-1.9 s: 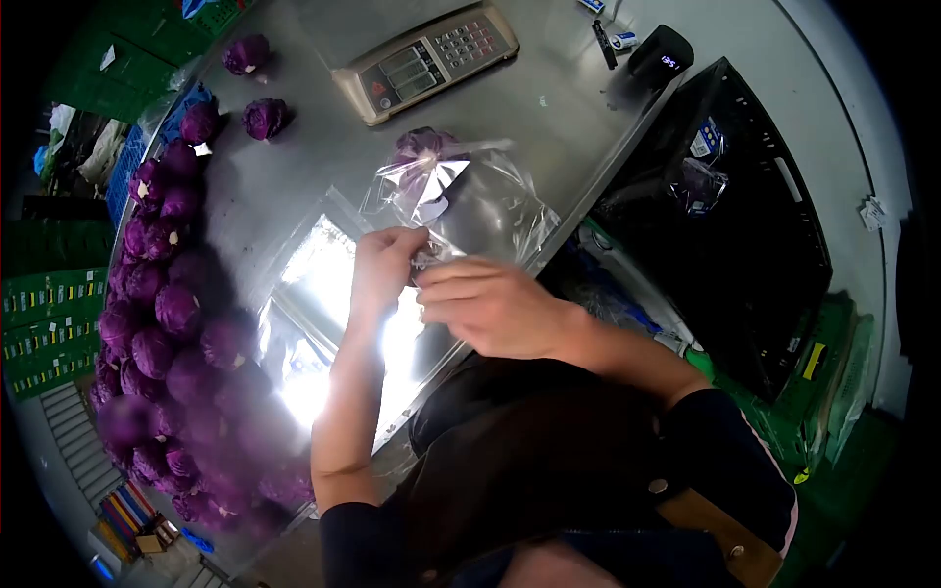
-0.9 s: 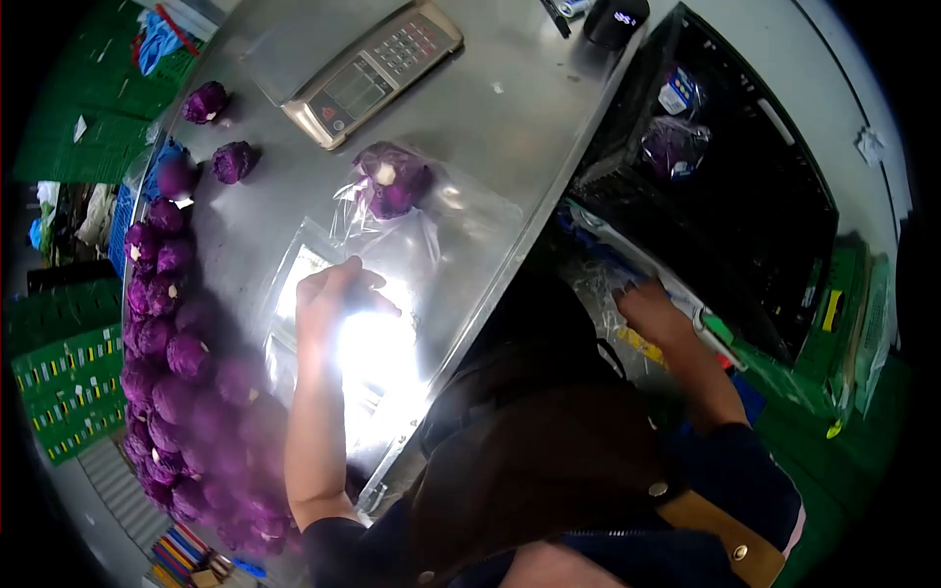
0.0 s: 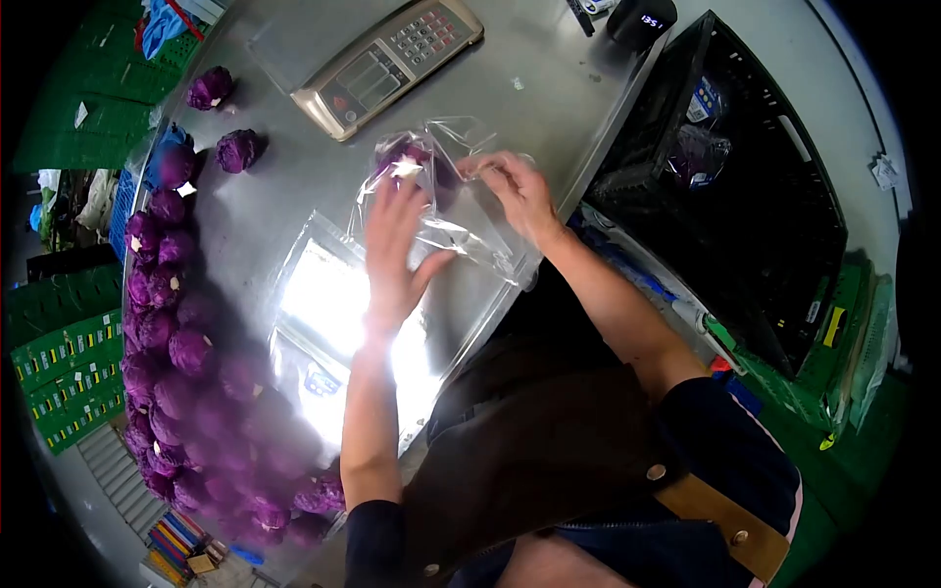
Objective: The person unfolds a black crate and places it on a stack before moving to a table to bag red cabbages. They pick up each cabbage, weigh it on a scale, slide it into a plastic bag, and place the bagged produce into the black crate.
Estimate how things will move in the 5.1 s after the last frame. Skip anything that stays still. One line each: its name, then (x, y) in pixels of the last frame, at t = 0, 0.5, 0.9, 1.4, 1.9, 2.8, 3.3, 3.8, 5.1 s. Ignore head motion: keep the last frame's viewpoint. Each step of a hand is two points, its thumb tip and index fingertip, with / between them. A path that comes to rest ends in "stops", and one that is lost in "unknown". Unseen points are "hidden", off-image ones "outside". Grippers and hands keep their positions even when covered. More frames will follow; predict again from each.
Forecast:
red cabbage: (413, 166) (413, 166) (413, 166) (413, 166) (445, 214) (461, 264) (438, 252) stops
clear plastic bag: (441, 198) (434, 197) (425, 183) (432, 193) (445, 211) (467, 250) (456, 218) (448, 247) (452, 255)
left hand: (444, 239)/(418, 196) (441, 224)/(434, 194) (459, 211)/(447, 195) (444, 210)/(436, 188) (329, 243)/(341, 239) (287, 289)/(314, 287) (372, 288)/(337, 271) (383, 326)/(366, 281) (375, 312)/(380, 300)
right hand: (478, 174)/(470, 167) (467, 175)/(455, 172) (457, 183)/(448, 182) (472, 175)/(462, 175) (523, 153)/(516, 159) (585, 156)/(575, 172) (486, 153)/(477, 128) (474, 219)/(446, 173) (508, 228)/(492, 227)

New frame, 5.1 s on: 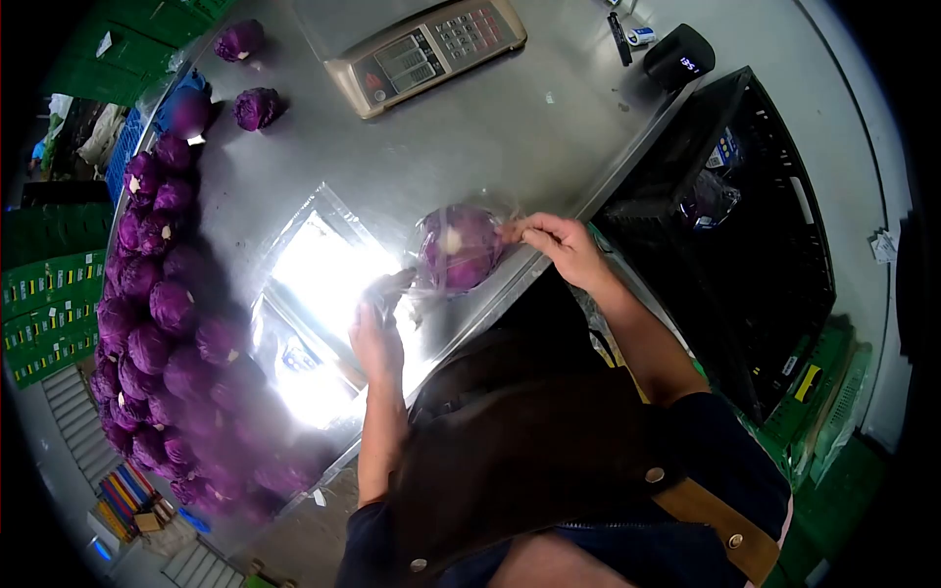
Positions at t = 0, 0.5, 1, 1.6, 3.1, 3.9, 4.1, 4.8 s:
red cabbage: (460, 247) (460, 247) (460, 247) (475, 272) (467, 264) (467, 264) (467, 264) (468, 274)
clear plastic bag: (459, 253) (469, 276) (472, 280) (464, 270) (446, 260) (465, 247) (466, 248) (464, 265)
left hand: (373, 296)/(380, 285) (373, 294)/(389, 279) (373, 300)/(377, 286) (384, 273)/(400, 278) (393, 264)/(410, 275) (385, 271)/(404, 276) (382, 278)/(402, 280) (392, 302)/(402, 308)
right hand: (522, 236)/(506, 232) (534, 324)/(518, 244) (536, 276)/(527, 265) (526, 235)/(515, 246) (484, 204)/(484, 199) (512, 223)/(510, 212) (515, 224)/(510, 226) (509, 232)/(506, 254)

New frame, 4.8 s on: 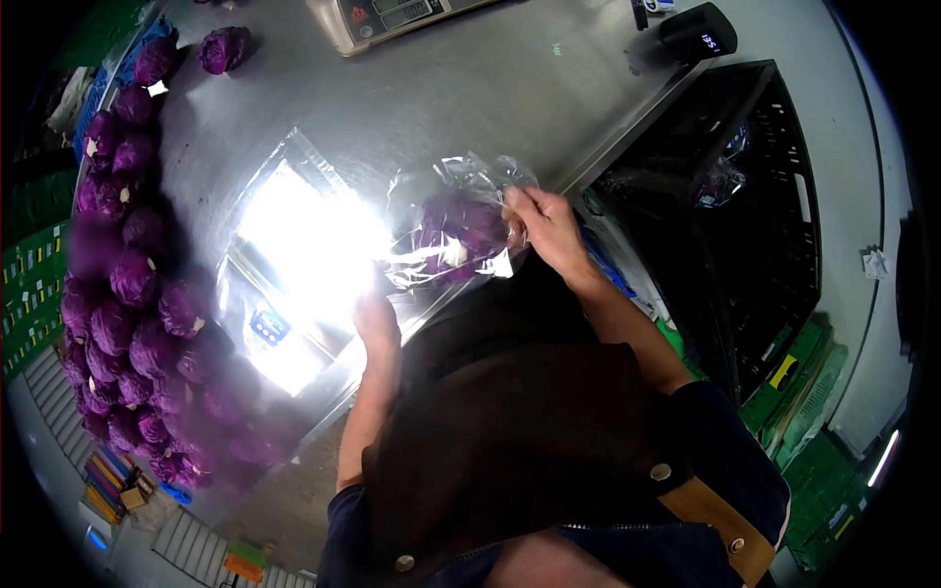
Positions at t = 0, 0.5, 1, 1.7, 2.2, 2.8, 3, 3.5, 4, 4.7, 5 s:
red cabbage: (460, 235) (435, 228) (465, 239) (464, 178) (530, 97) outside outside stops
clear plastic bag: (456, 225) (423, 203) (449, 201) (445, 171) (522, 83) outside outside stops
red cabbage: outside outside outside outside outside outside outside outside (221, 84) (334, 316) (358, 283)
left hand: (372, 264)/(382, 270) (351, 237)/(327, 202) (417, 254)/(378, 218) (433, 246)/(396, 217) (512, 184)/(463, 117) (372, 242)/(335, 252) (364, 253)/(337, 259) (352, 254)/(330, 253) (339, 270)/(330, 265) (289, 304)/(286, 286) (291, 321)/(289, 307)
right hand: (510, 191)/(504, 215) (509, 177)/(508, 115) (478, 202)/(477, 183) (501, 163)/(489, 164) (581, 117)/(538, 89) outside outside outside outside (300, 331)/(299, 307) (319, 303)/(321, 279)

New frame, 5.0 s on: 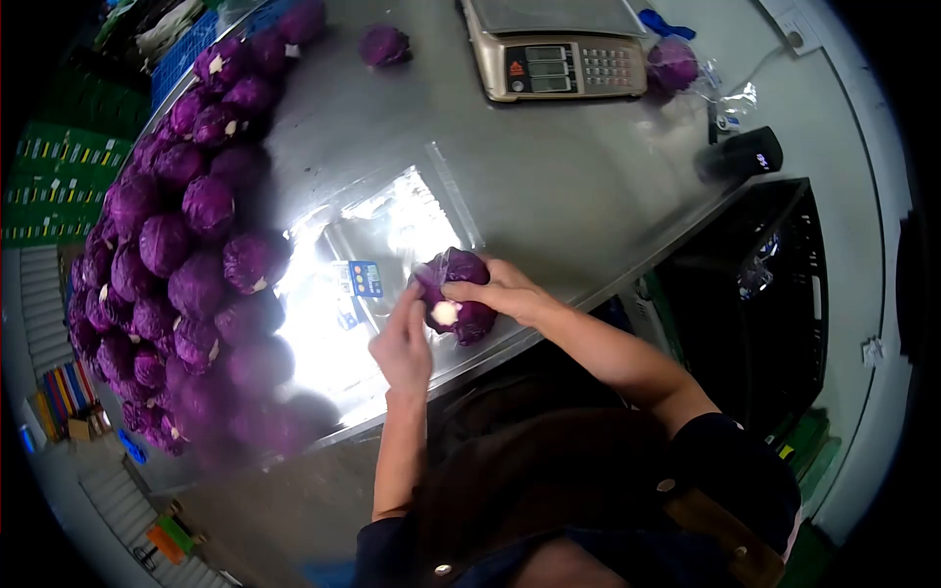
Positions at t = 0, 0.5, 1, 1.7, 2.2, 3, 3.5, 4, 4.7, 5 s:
red cabbage: (457, 295) (544, 224) (555, 147) (509, 195) (509, 195) (509, 195) (509, 195) (531, 213) (600, 253) (600, 253)
clear plastic bag: (404, 265) (568, 191) (615, 149) (605, 208) (560, 239) (618, 309) (662, 309) (597, 268) (608, 269) (608, 269)
left hand: (407, 302)/(407, 289) (524, 207)/(521, 191) (533, 118)/(535, 110) (513, 258)/(448, 202) (431, 263)/(425, 287) (485, 300)/(504, 304) (493, 293)/(514, 297) (416, 303)/(432, 307) (429, 270)/(431, 262) (416, 259)/(430, 261)
right hand: (453, 290)/(446, 274) (607, 217)/(587, 220) (640, 124)/(636, 114) (559, 181)/(554, 162) (607, 273)/(607, 255) (721, 452)/(728, 439) (516, 341)/(519, 321) (639, 370)/(652, 329) (649, 249)/(645, 244) (554, 344)/(573, 272)

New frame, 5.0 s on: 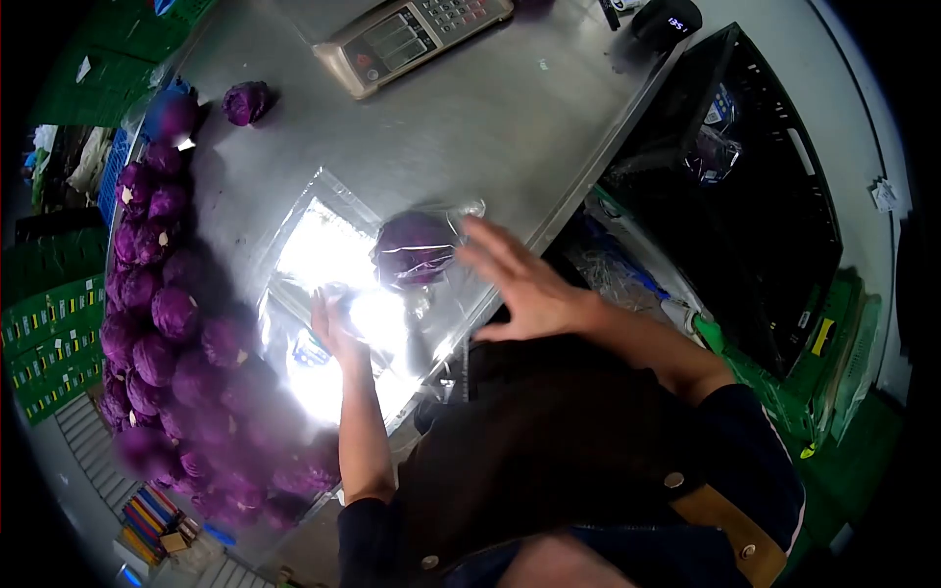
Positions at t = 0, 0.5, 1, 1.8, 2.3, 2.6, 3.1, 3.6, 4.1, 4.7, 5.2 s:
red cabbage: (415, 248) (420, 256) (453, 263) hidden hidden hidden hidden hidden hidden hidden hidden
clear plastic bag: (419, 268) (438, 257) (457, 266) (718, 191) hidden hidden hidden hidden hidden hidden hidden
red cabbage: hidden hidden hidden (194, 419) (194, 419) (221, 476) (233, 461) (436, 202) (450, 207) (347, 309) (366, 343)
clear plastic bag: hidden hidden hidden (346, 310) (346, 310) (346, 310) (346, 310) (349, 295) (343, 293) (333, 295) (337, 309)
left hand: (326, 292)/(343, 286) (330, 310)/(336, 305) (433, 299)/(410, 222) (590, 228)/(586, 217) (336, 327)/(316, 318) (236, 452)/(216, 480) (234, 478)/(233, 441) (382, 250)/(368, 264) (344, 287)/(342, 290) (320, 311)/(326, 305) (330, 316)/(341, 305)
right hand: (483, 322)/(459, 247) (492, 221)/(477, 250) (427, 261)/(424, 223) (719, 165)/(725, 159) (733, 150)/(742, 142) (660, 38)/(655, 19) (310, 426)/(229, 378) (459, 224)/(458, 150) (483, 193)/(461, 169) (359, 280)/(354, 290) (374, 315)/(346, 309)

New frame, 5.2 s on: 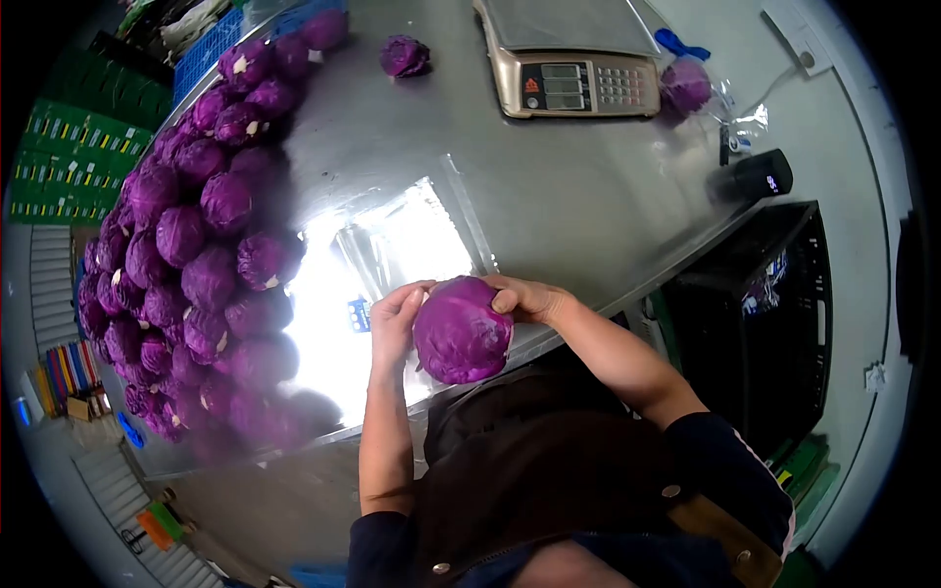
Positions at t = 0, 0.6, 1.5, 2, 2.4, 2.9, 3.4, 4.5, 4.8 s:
red cabbage: (462, 331) (581, 240) (579, 196) (579, 196) (579, 196) (579, 196) (579, 196) (588, 302) (638, 322)
clear plastic bag: (404, 287) (571, 221) (593, 241) (590, 210) (573, 237) (578, 233) (570, 228) (590, 299) (650, 321)
left hand: (416, 290)/(427, 285) (532, 219)/(536, 208) (503, 272)/(501, 284) (478, 251)/(500, 256) (492, 240)/(506, 249) (459, 276)/(455, 242) (486, 230)/(490, 219) (564, 321)/(575, 257) (601, 306)/(592, 258)
right hand: (493, 309)/(444, 291) (648, 186)/(646, 167) (681, 269)/(682, 268) (516, 291)/(524, 282) (882, 396)/(878, 412) (622, 226)/(622, 182) (594, 225)/(585, 199) (585, 288)/(592, 251) (669, 317)/(643, 268)

